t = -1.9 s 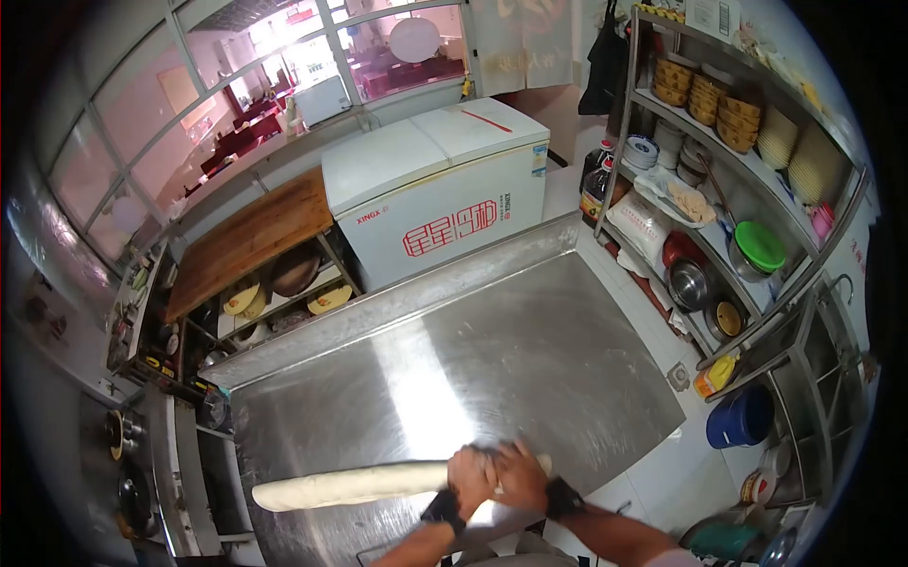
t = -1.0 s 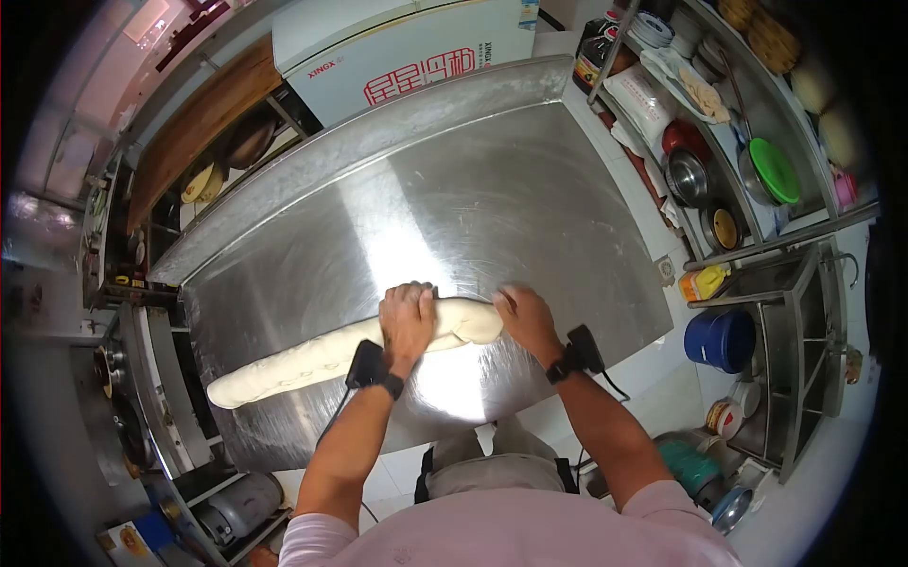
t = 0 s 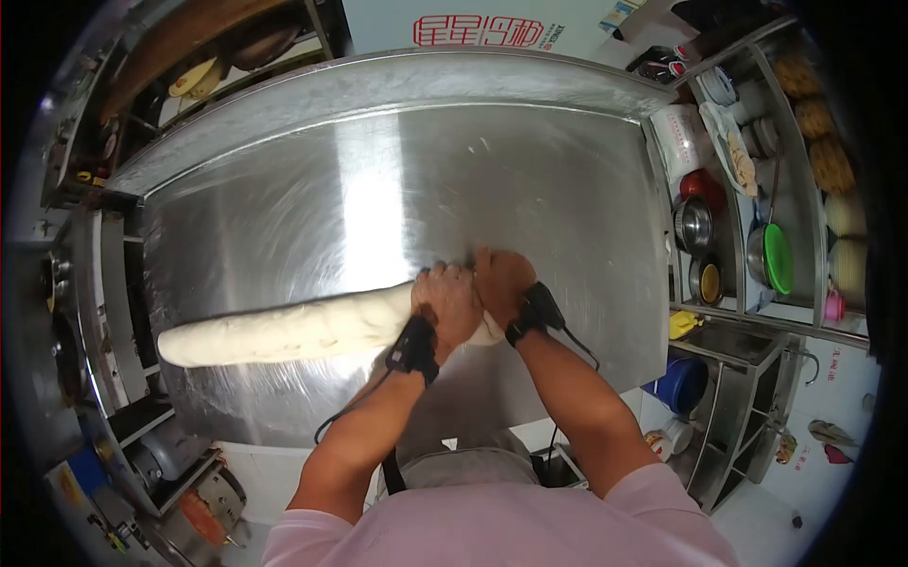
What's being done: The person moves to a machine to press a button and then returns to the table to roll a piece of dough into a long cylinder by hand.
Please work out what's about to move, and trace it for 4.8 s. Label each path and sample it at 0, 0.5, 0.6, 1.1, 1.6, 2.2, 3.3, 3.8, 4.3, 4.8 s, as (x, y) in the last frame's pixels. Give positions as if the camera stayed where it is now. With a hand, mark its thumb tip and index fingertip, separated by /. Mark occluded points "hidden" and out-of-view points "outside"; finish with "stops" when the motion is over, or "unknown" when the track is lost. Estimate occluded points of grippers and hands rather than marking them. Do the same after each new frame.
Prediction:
long white dough log: (329, 325) (350, 352) (356, 338) (354, 319) (341, 340) (330, 333) (287, 335) (343, 384) (396, 387) (403, 364)
left hand: (471, 289)/(466, 283) (492, 349)/(488, 337) (495, 323)/(488, 315) (501, 254)/(486, 261) (494, 331)/(487, 325) (485, 330)/(474, 322) (234, 373)/(202, 330) (243, 397)/(229, 370) (392, 400)/(383, 377) (377, 353)/(372, 349)
right hand: (478, 252)/(483, 271) (493, 366)/(487, 344) (494, 339)/(489, 322) (494, 284)/(496, 271) (487, 343)/(485, 319) (484, 340)/(486, 319) (471, 355)/(477, 297) (553, 353)/(559, 323) (388, 421)/(375, 388) (374, 370)/(380, 350)

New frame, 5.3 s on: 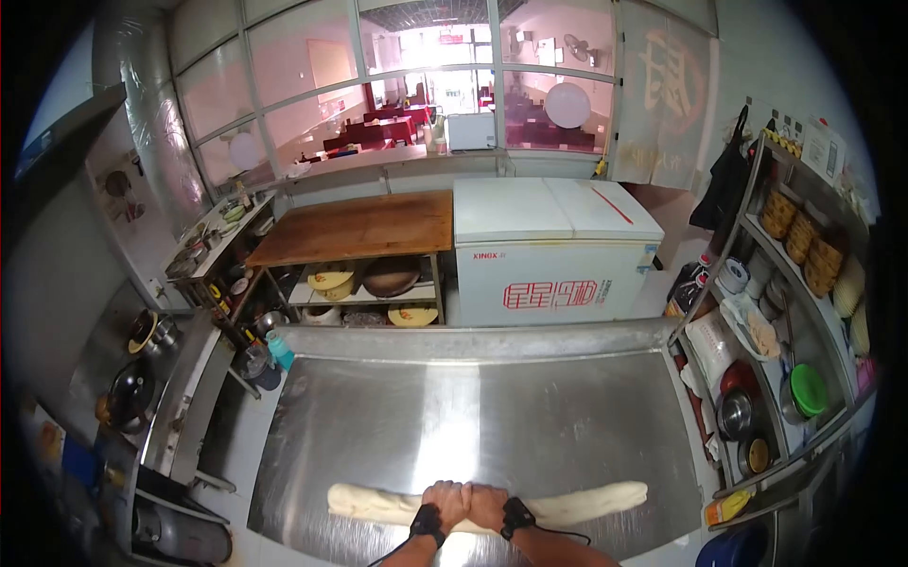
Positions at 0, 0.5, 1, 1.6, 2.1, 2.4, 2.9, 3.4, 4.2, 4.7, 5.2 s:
long white dough log: (487, 510) (483, 535) (480, 512) (472, 532) (472, 520) (468, 540) (460, 520) (418, 539) (454, 522) (447, 523) (442, 519)
left hand: (467, 489)/(460, 496) (439, 534)/(435, 523) (447, 483)/(440, 486) (423, 523)/(425, 513) (420, 491)/(414, 493) (406, 540)/(406, 524) (407, 488)/(407, 484) (350, 546)/(361, 530) (371, 485)/(370, 489) (357, 494)/(355, 497) (355, 481)/(352, 478)
right hand: (459, 503)/(467, 499) (443, 540)/(443, 537) (445, 498)/(451, 499) (421, 525)/(423, 521) (421, 502)/(428, 501) (395, 544)/(401, 538) (402, 503)/(407, 502) (356, 537)/(364, 531) (375, 499)/(382, 497) (353, 507)/(359, 505) (356, 493)/(361, 487)

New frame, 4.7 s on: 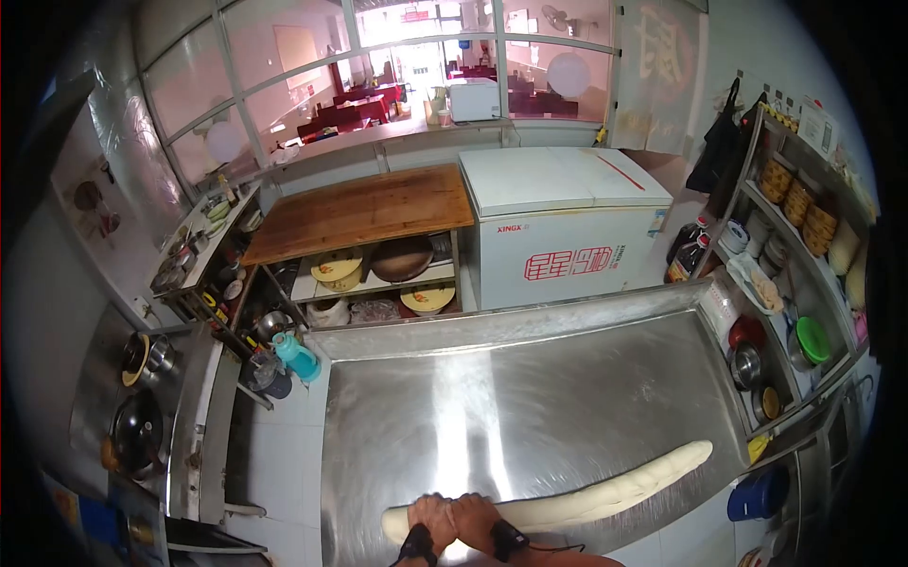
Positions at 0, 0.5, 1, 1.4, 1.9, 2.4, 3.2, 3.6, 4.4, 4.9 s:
long white dough log: (553, 510) (549, 508) (515, 514) (520, 511) (535, 509) (529, 507) (529, 508) (534, 513) (540, 514) (541, 506)
left hand: (451, 506)/(447, 510) (445, 493)/(438, 490) (430, 509)/(429, 499) (429, 491)/(425, 491) (410, 502)/(410, 493) (410, 476)/(407, 482) (402, 494)/(401, 491) (394, 517)/(396, 503) (398, 520)/(403, 522) (400, 488)/(400, 494)
right hand: (449, 520)/(453, 517) (450, 505)/(452, 497) (436, 517)/(435, 509) (436, 504)/(441, 497) (413, 511)/(416, 500) (414, 498)/(422, 487) (405, 507)/(409, 498) (402, 537)/(400, 505) (406, 533)/(403, 513) (403, 505)/(406, 488)

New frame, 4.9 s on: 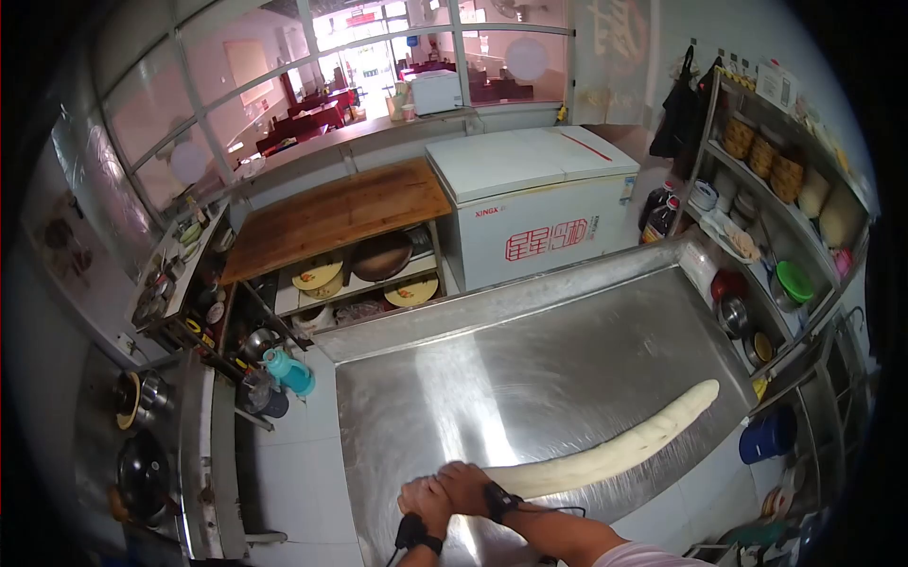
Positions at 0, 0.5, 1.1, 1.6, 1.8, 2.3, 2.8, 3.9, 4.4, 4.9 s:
long white dough log: (575, 469) (591, 472) (591, 474) (586, 462) (588, 469) (583, 464) (589, 480) (591, 448) (607, 464) (610, 454)
left hand: (432, 479)/(432, 486) (489, 515)/(477, 510) (503, 531)/(491, 518) (482, 473)/(475, 473) (509, 512)/(502, 503) (513, 472)/(506, 471) (557, 474)/(549, 474) (546, 447)/(540, 457) (593, 470)/(575, 468) (593, 463)/(581, 457)
right hand: (437, 497)/(436, 480) (480, 536)/(472, 523) (504, 528)/(503, 521) (485, 475)/(486, 462) (509, 514)/(513, 503) (520, 497)/(525, 491) (549, 516)/(545, 506) (555, 451)/(554, 442) (579, 491)/(575, 479) (597, 466)/(596, 451)

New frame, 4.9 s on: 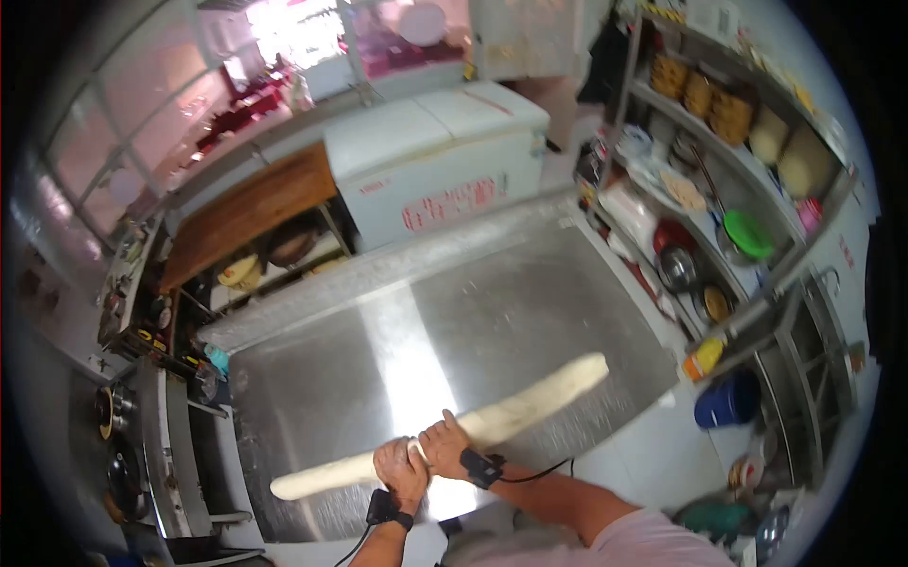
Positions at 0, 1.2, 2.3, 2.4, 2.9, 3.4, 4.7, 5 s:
long white dough log: (447, 441) (465, 439) (449, 426) (457, 429) (487, 424) (488, 440) (496, 409) (518, 418)
left hand: (421, 449)/(414, 442) (470, 424)/(465, 427) (472, 389)/(468, 396) (477, 396)/(474, 406) (498, 403)/(492, 401) (540, 418)/(534, 415) (546, 365)/(539, 372) (585, 389)/(580, 383)
right hand: (431, 452)/(434, 437) (470, 440)/(464, 433) (467, 397)/(467, 383) (476, 407)/(480, 386) (500, 414)/(500, 406) (543, 439)/(540, 429) (549, 377)/(552, 368) (584, 396)/(585, 388)

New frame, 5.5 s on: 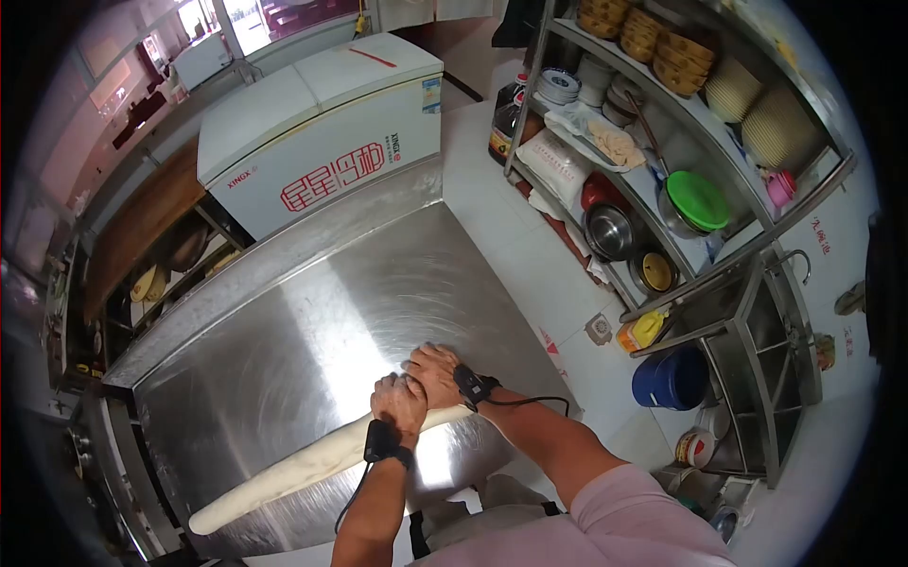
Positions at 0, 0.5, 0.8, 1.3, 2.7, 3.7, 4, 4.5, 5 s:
long white dough log: (336, 451) (338, 478) (308, 471) (318, 490) (275, 512) (276, 491) (274, 513) (267, 495) (263, 490)
left hand: (409, 382)/(404, 383) (443, 423)/(435, 413) (433, 391)/(419, 380) (451, 497)/(432, 474) (247, 543)/(224, 525) (215, 491)/(214, 484) (230, 541)/(213, 525) (210, 501)/(203, 482) (208, 494)/(203, 477)
right hand: (416, 398)/(417, 384) (444, 431)/(444, 424) (438, 411)/(439, 404) (477, 486)/(456, 459) (256, 557)/(234, 530) (203, 491)/(205, 471) (227, 545)/(225, 531) (193, 495)/(195, 472) (189, 492)/(187, 466)

